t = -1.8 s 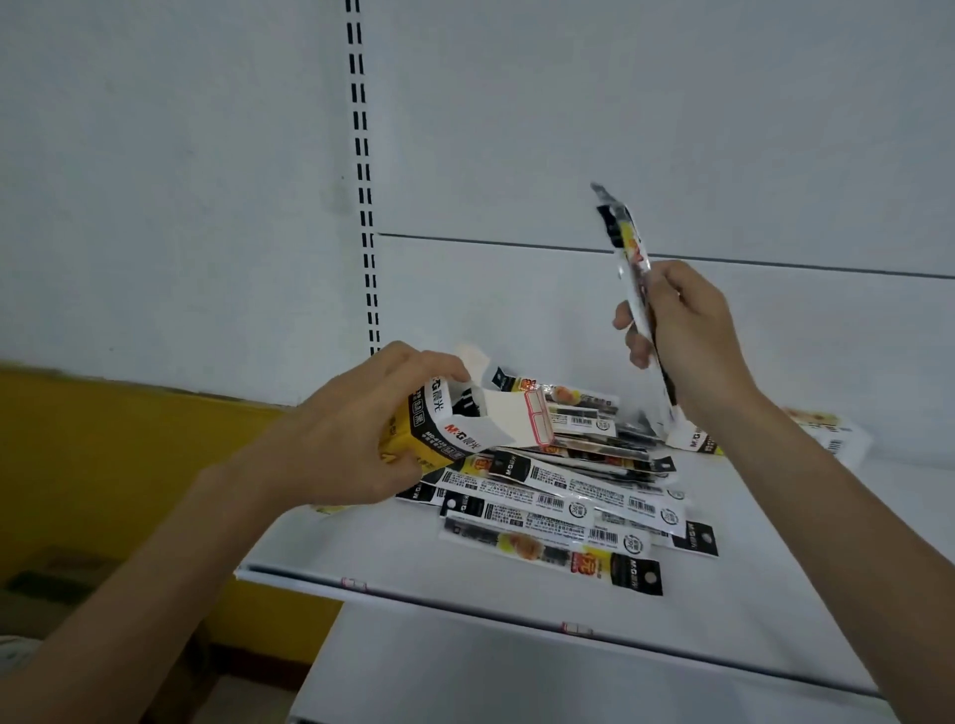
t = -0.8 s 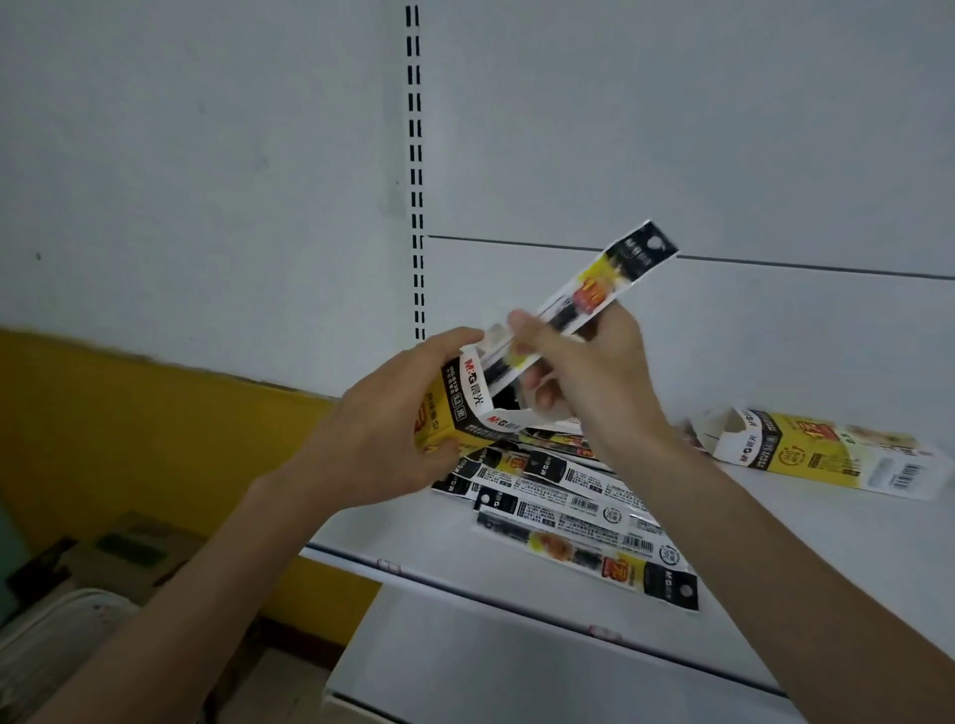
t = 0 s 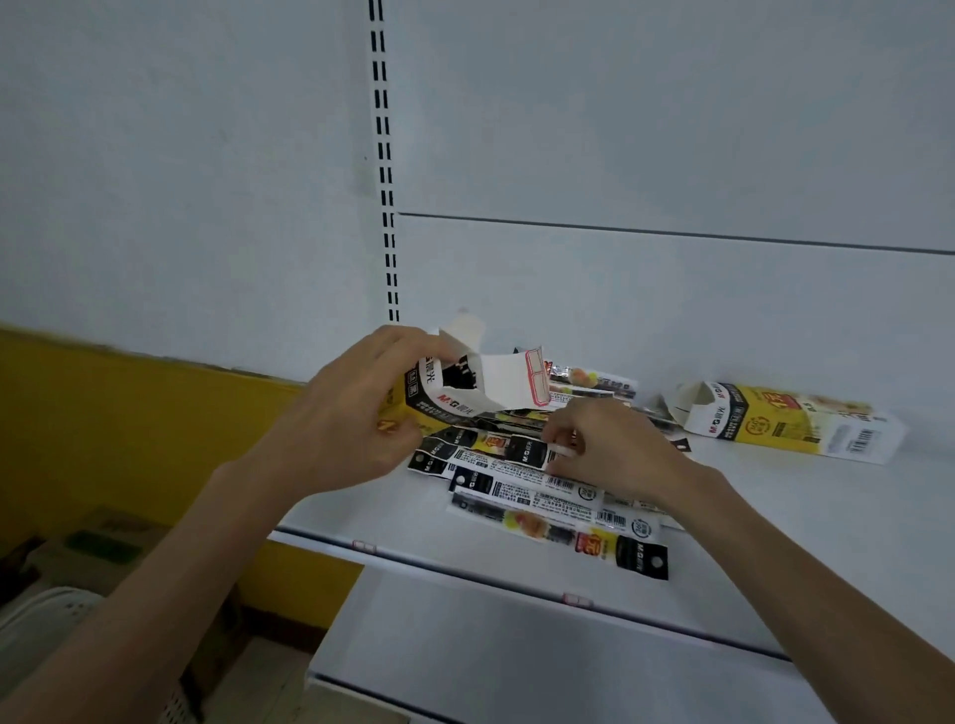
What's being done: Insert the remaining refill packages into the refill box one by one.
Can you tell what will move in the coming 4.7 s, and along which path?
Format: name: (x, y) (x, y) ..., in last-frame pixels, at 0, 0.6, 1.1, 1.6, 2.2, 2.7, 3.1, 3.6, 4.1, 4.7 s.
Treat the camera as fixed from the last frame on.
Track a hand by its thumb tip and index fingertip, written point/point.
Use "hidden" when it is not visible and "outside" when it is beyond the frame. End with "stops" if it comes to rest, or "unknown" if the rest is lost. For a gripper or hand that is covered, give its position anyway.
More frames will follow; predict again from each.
yellow M&G refill box: (436, 393) (437, 377) (414, 359) (422, 362) (428, 362) (438, 370) (436, 372) (435, 379) (430, 373) (429, 362)
pen refill package: (597, 443) (614, 269) hidden hidden hidden hidden hidden hidden hidden hidden
pair of pen refill packages: hidden hidden hidden hidden (558, 431) (616, 419) (574, 437) (564, 470) (632, 346) (601, 236)
left hand: (417, 420)/(460, 349) (449, 420)/(453, 312) (435, 395)/(430, 302) (443, 397)/(440, 306) (449, 393)/(452, 307) (458, 403)/(463, 314) (454, 406)/(463, 316) (453, 412)/(459, 324) (449, 407)/(451, 317) (457, 402)/(443, 294)
right hand: (542, 460)/(537, 432) (651, 219)/(671, 227) (539, 328)/(547, 321) (540, 436)/(537, 438) (562, 446)/(548, 437) (576, 392)/(567, 362) (615, 448)/(533, 437) (582, 462)/(527, 473) (613, 331)/(606, 325) (603, 238)/(611, 224)

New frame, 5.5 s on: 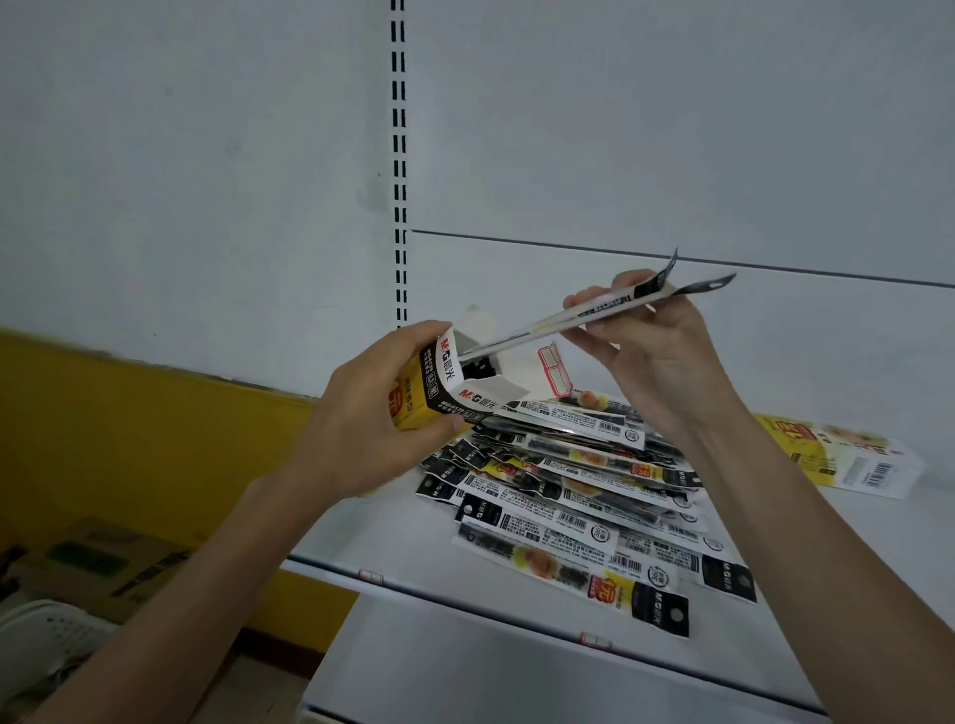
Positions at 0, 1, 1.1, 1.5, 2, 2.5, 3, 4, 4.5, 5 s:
yellow M&G refill box: (436, 381) (463, 410) (458, 404) (455, 402) (454, 400) (458, 411) (455, 408) (471, 410) (470, 411) (463, 404)
pair of pen refill packages: hidden hidden hidden (580, 461) (597, 468) (619, 447) (654, 412) (708, 376) (755, 300) (690, 352)
left hand: (469, 422)/(457, 325) (494, 449)/(492, 352) (487, 443)/(484, 347) (485, 433)/(464, 342) (490, 429)/(456, 358) (500, 445)/(467, 379) (497, 442)/(466, 377) (507, 452)/(479, 377) (506, 449)/(483, 375) (501, 434)/(472, 367)
right hand: (579, 328)/(600, 294) (504, 406)/(486, 393) (538, 375)/(521, 359) (580, 515)/(584, 497) (609, 500)/(608, 491) (635, 446)/(620, 443) (670, 422)/(661, 414) (669, 372)/(685, 355) (714, 284)/(674, 316) (627, 330)/(627, 329)

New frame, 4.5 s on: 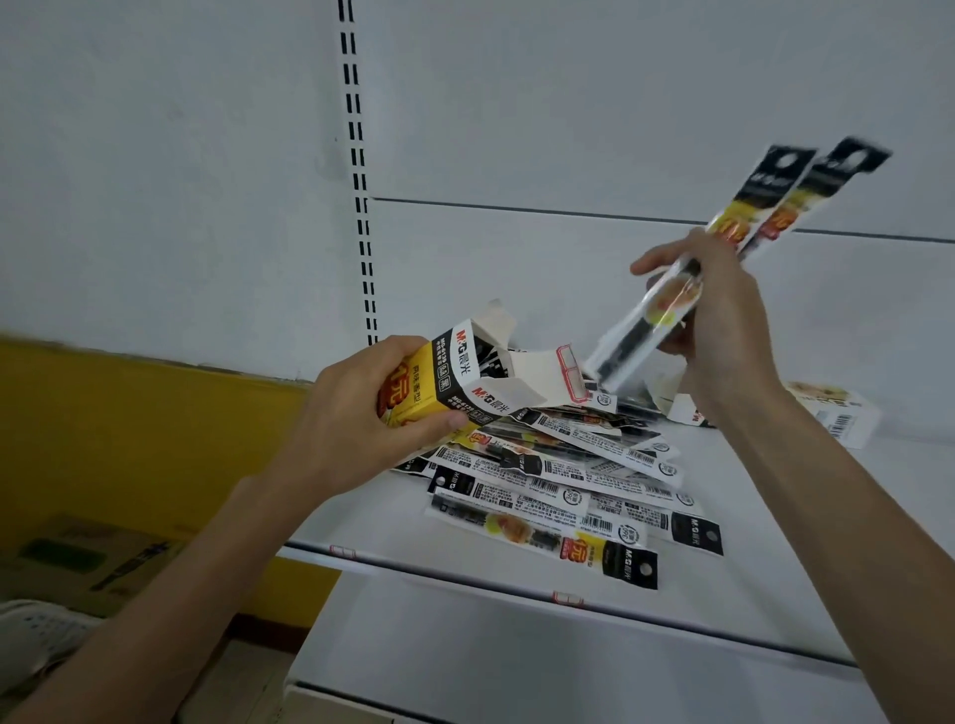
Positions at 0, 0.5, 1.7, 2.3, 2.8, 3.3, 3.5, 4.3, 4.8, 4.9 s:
yellow M&G refill box: (433, 379) (426, 373) (427, 381) (433, 388) (427, 378) (431, 383) (439, 389) (447, 392) stops
pair of pen refill packages: (716, 254) (650, 308) (561, 326) hidden hidden hidden hidden hidden hidden hidden
pair of pen refill packages: (594, 443) (594, 443) (594, 443) (594, 443) (594, 443) (616, 450) (627, 447) (673, 315) (612, 354) (610, 354)
left hand: (470, 416)/(446, 343) (464, 401)/(435, 336) (461, 414)/(439, 347) (472, 422)/(447, 351) (463, 408)/(437, 343) (465, 413)/(441, 345) (478, 418)/(447, 351) (484, 435)/(453, 354) (474, 435)/(453, 352) (475, 435)/(451, 353)
right hand: (677, 240)/(637, 274) (587, 287)/(589, 287) (554, 272)/(555, 300) (489, 356)/(465, 343) (564, 483)/(550, 455) (587, 462)/(579, 412) (597, 455)/(609, 443) (633, 294)/(634, 296) (593, 327)/(600, 337) (586, 327)/(588, 337)

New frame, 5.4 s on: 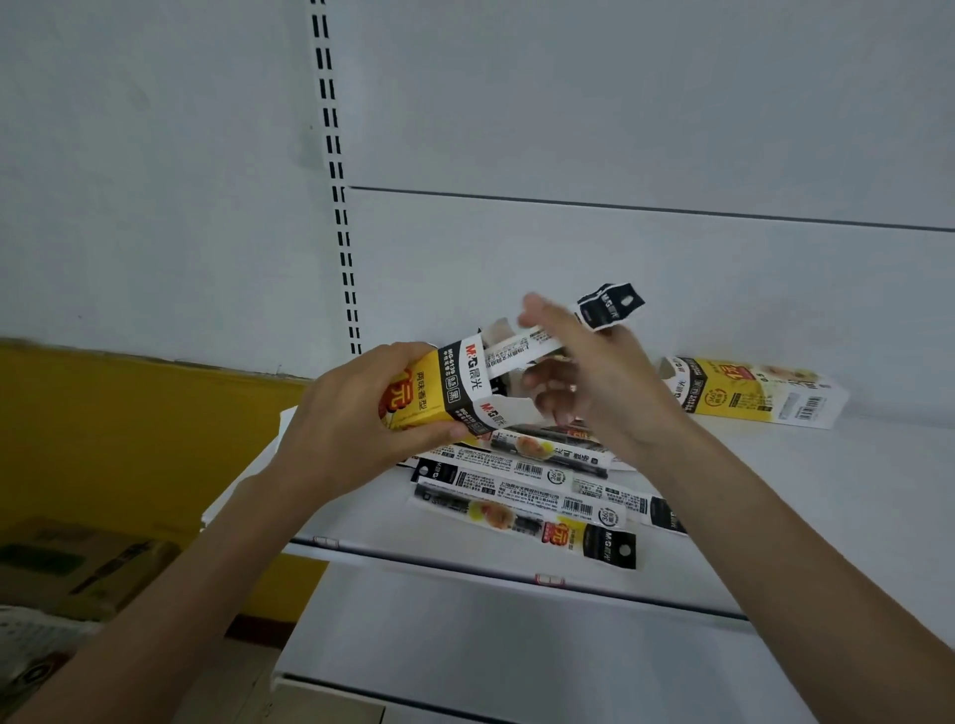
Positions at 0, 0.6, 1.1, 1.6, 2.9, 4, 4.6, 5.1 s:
yellow M&G refill box: (436, 390) (437, 382) (424, 376) (428, 382) (403, 384) (394, 378) (403, 388) (395, 376)
pair of pen refill packages: (540, 340) (510, 341) (465, 353) (476, 358) hidden hidden hidden hidden
pair of pen refill packages: (527, 446) (527, 446) (527, 446) (527, 446) (522, 444) (580, 314) (523, 324) (467, 323)
left hand: (468, 428)/(443, 346) (471, 420)/(441, 344) (464, 411)/(433, 338) (462, 420)/(430, 341) (435, 415)/(415, 343) (423, 410)/(404, 335) (434, 423)/(411, 341) (429, 407)/(404, 331)
right hand: (515, 308)/(507, 336) (513, 337)/(518, 316) (505, 349)/(466, 339) (484, 354)/(490, 339) (527, 456)/(538, 455) (537, 317)/(532, 307) (491, 308)/(487, 310) (516, 312)/(517, 292)

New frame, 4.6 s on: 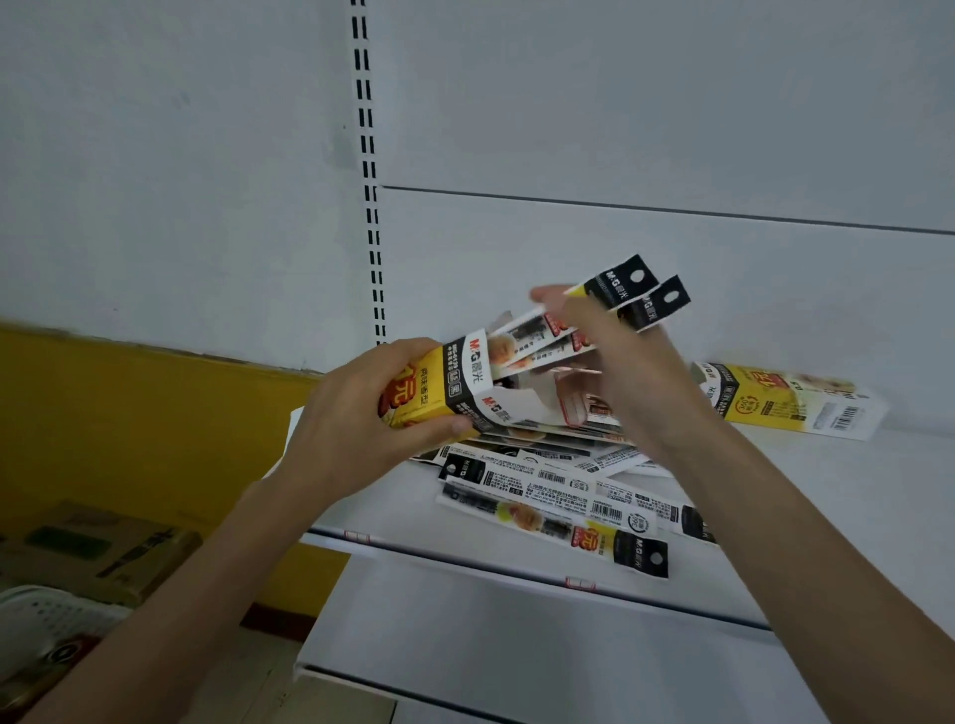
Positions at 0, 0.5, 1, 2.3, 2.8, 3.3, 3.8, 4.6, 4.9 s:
pair of pen refill packages: (567, 325) (510, 323) (513, 366) hidden hidden hidden hidden hidden hidden
pair of pen refill packages: (549, 496) (549, 496) (549, 496) (544, 492) (578, 451) (534, 470) (563, 445) (677, 290) (759, 238)
left hand: (470, 423)/(446, 340) (466, 407)/(440, 330) (484, 428)/(453, 344) (466, 412)/(437, 342) (456, 405)/(424, 337) (460, 406)/(433, 336) (472, 412)/(440, 344) (470, 414)/(441, 337) (488, 435)/(455, 347)
right hand: (531, 309)/(524, 311) (555, 313)/(557, 294) (509, 356)/(521, 346) (539, 508)/(535, 470) (575, 457)/(577, 454) (538, 475)/(539, 462) (573, 441)/(566, 430) (660, 312)/(664, 306) (704, 235)/(712, 239)

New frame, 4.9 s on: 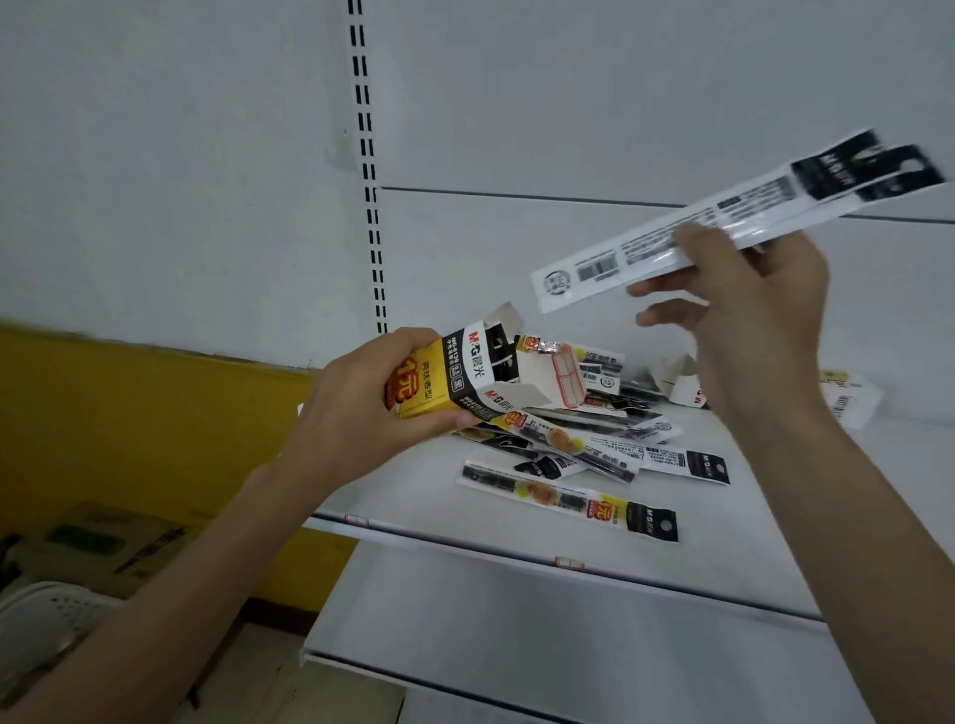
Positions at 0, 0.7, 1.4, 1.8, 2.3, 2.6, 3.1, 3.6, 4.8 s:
yellow M&G refill box: (443, 375) (444, 376) (453, 379) (446, 366) (459, 384) (458, 386) (462, 384) (465, 388) (464, 393)
pair of pen refill packages: (724, 224) (620, 283) (557, 307) (556, 319) (547, 338) (541, 344) (535, 354) (528, 365) (524, 364)
left hand: (478, 419)/(448, 337) (480, 416)/(446, 336) (489, 417)/(456, 339) (482, 397)/(444, 330) (490, 419)/(460, 339) (485, 424)/(455, 344) (491, 415)/(462, 339) (492, 422)/(466, 344) (494, 434)/(462, 351)
right hand: (678, 224)/(685, 227) (592, 287)/(595, 291) (518, 330)/(521, 325) (511, 339)/(517, 331) (505, 366)/(498, 346) (559, 328)/(562, 326) (536, 356)/(531, 354) (502, 377)/(492, 369) (524, 373)/(511, 367)

